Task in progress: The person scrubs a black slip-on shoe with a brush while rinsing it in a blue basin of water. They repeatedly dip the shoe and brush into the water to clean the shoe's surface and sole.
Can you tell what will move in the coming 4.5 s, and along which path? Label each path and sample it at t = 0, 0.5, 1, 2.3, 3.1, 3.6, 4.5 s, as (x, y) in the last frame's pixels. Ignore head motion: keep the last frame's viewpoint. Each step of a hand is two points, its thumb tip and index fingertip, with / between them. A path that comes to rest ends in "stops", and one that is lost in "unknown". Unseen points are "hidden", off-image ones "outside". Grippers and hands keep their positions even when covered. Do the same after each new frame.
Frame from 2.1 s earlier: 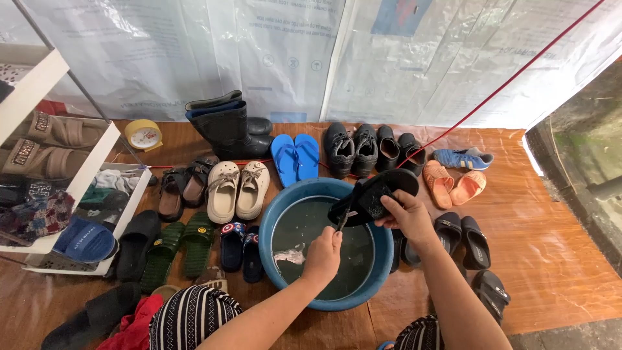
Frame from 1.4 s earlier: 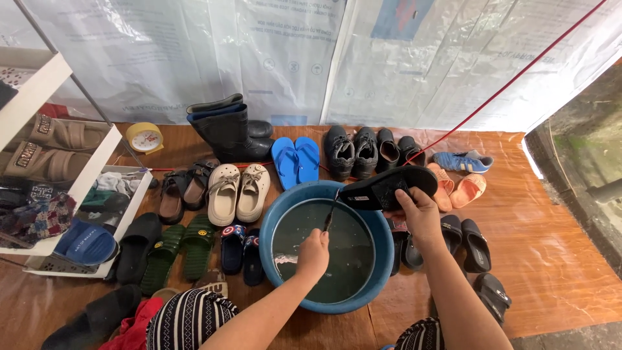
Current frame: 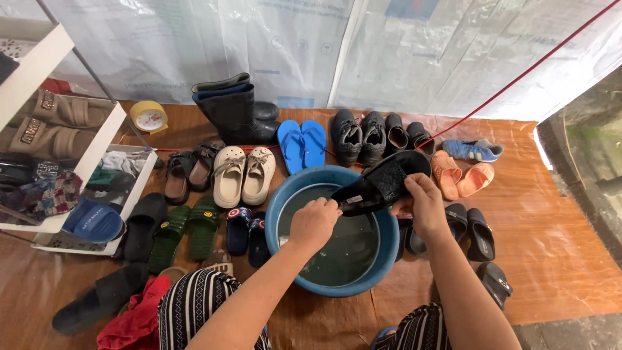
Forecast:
black slide sandal: (381, 184) (381, 181) (383, 185) (380, 194) (393, 186) (396, 188) (391, 197)
dark toothbrush: (342, 207) (339, 209) (337, 213) (325, 197) (315, 200) (316, 219) (331, 210)
left hand: (339, 211)/(330, 215) (336, 213)/(326, 215) (333, 216)/(321, 219) (320, 194)/(310, 199) (312, 198)/(302, 201) (306, 211)/(298, 211) (321, 209)/(317, 215)
right hand: (408, 181)/(404, 181) (414, 178)/(413, 178) (414, 180)/(411, 180) (403, 180)/(400, 181) (421, 176)/(421, 177) (425, 177)/(423, 179) (413, 185)/(408, 189)

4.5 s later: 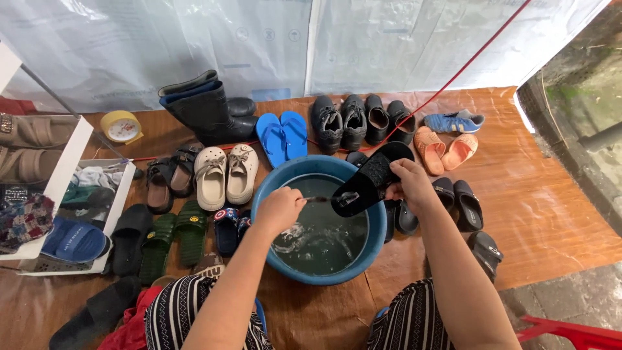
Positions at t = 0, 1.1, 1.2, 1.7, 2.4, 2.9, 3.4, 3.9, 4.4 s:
black slide sandal: (372, 179) (346, 190) (345, 187) (360, 178) (366, 168) (368, 172) (376, 170) (379, 170) (371, 171)
dark toothbrush: (313, 199) (324, 194) (323, 192) (322, 202) (315, 205) (314, 204) (297, 215) (306, 227) (309, 189)
left hand: (302, 199)/(300, 206) (321, 193)/(313, 200) (321, 192)/(311, 197) (314, 204)/(306, 207) (307, 204)/(299, 210) (304, 205)/(297, 209) (289, 212)/(283, 212) (291, 220)/(288, 226) (302, 192)/(294, 203)
right hand: (392, 164)/(388, 168) (361, 173)/(357, 173) (360, 172)/(355, 172) (380, 163)/(377, 161) (390, 157)/(388, 158) (391, 158)/(389, 160) (403, 155)/(402, 157) (407, 156)/(405, 158) (398, 157)/(396, 159)

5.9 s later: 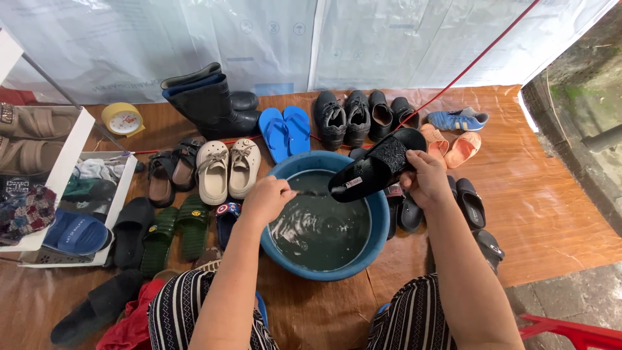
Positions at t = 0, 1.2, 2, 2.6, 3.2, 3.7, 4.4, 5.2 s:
black slide sandal: (377, 166) (364, 174) (368, 168) (351, 175) (332, 193) (324, 205) (319, 206) (319, 208)
dark toothbrush: (303, 192) (312, 200) (321, 206) (329, 195) (330, 210) (373, 215) (361, 204) (352, 214)
left hand: (292, 192)/(285, 201) (308, 199)/(298, 207) (303, 203)/(292, 215) (328, 202)/(333, 201) (312, 196)/(321, 203) (309, 205)/(317, 211) (312, 204)/(313, 204) (306, 207)/(311, 211)
right hand: (407, 153)/(406, 155) (389, 158)/(388, 160) (392, 157)/(389, 160) (337, 185)/(339, 183) (329, 219)/(333, 213) (378, 226)/(380, 227) (371, 224)/(370, 208) (362, 237)/(358, 225)

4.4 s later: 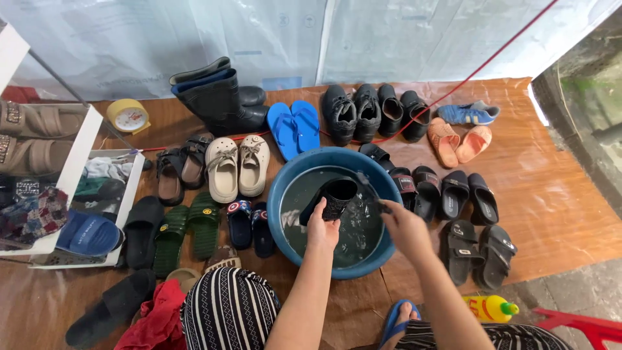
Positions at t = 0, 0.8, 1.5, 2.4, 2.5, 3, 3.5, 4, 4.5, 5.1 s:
black slide sandal: (331, 199) (332, 201) (325, 198) (313, 193) (315, 196) (334, 200) (336, 204) (347, 199) (314, 209) (306, 207)
dark toothbrush: (374, 196) (365, 207) (352, 204) (355, 211) (349, 209) (351, 204) (352, 208) (375, 211) (344, 212) (341, 211)
left hand: (325, 197)/(324, 197) (319, 201)/(324, 204) (308, 200)/(321, 204) (296, 199)/(309, 199) (299, 199)/(312, 198) (318, 197)/(325, 201) (330, 198)/(328, 198) (351, 197)/(330, 186) (322, 191)/(318, 182) (304, 208)/(313, 173)
right hand: (385, 216)/(384, 201) (376, 230)/(371, 218) (362, 229)/(358, 212) (360, 233)/(358, 219) (356, 235)/(354, 219) (358, 234)/(359, 214) (366, 234)/(360, 216) (387, 232)/(380, 214) (365, 234)/(356, 218) (361, 233)/(350, 216)

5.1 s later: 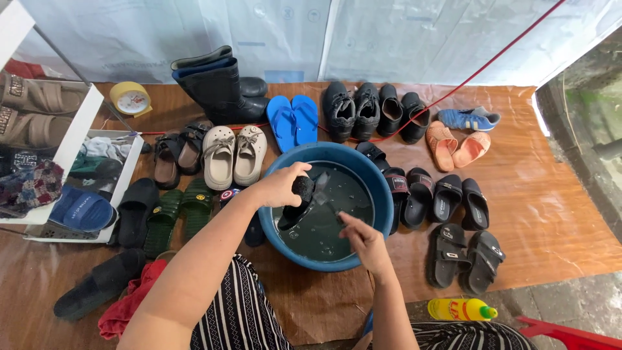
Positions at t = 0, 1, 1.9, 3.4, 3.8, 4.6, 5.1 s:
black slide sandal: (297, 201) (295, 203) (298, 204) (307, 174) (324, 181) (317, 172) (312, 171)
dark toothbrush: (332, 208) (332, 226) (338, 204) (336, 211) (342, 192) (342, 192) (331, 205)
left hand: (295, 202)/(307, 169) (291, 207)/(307, 179) (297, 203)/(309, 177) (302, 169)/(293, 163) (313, 176)/(310, 186) (310, 172)/(308, 181) (303, 173)/(305, 183)
right hand: (351, 232)/(340, 214) (345, 235)/(337, 230) (351, 222)/(344, 207) (349, 228)/(343, 213) (344, 217)/(347, 199) (345, 217)/(347, 201) (332, 216)/(338, 203)

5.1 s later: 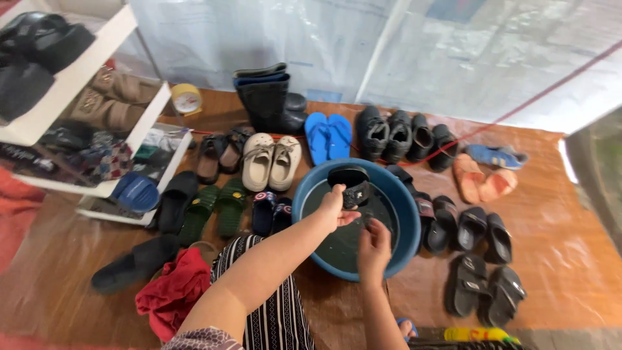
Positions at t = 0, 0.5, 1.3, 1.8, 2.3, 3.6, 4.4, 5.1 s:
black slide sandal: (350, 187) (356, 189) (400, 198) (400, 200) (402, 201) (409, 185) (409, 183) (412, 177)
dark toothbrush: (366, 220) (337, 238) (332, 239) (343, 229) (336, 250) (399, 198) (388, 197) (386, 204)
left hand: (343, 187)/(341, 197) (345, 189)/(350, 199) (334, 201)/(336, 214) (341, 236)/(338, 239) (328, 247)/(325, 252) (387, 208)/(389, 204) (381, 205)/(382, 195) (378, 214)/(380, 207)
right hand: (367, 230)/(373, 219) (358, 230)/(359, 218) (393, 209)/(398, 193) (397, 209)/(405, 197) (398, 210)/(402, 197) (425, 185)/(414, 184) (429, 181)/(420, 178) (434, 176)/(432, 172)

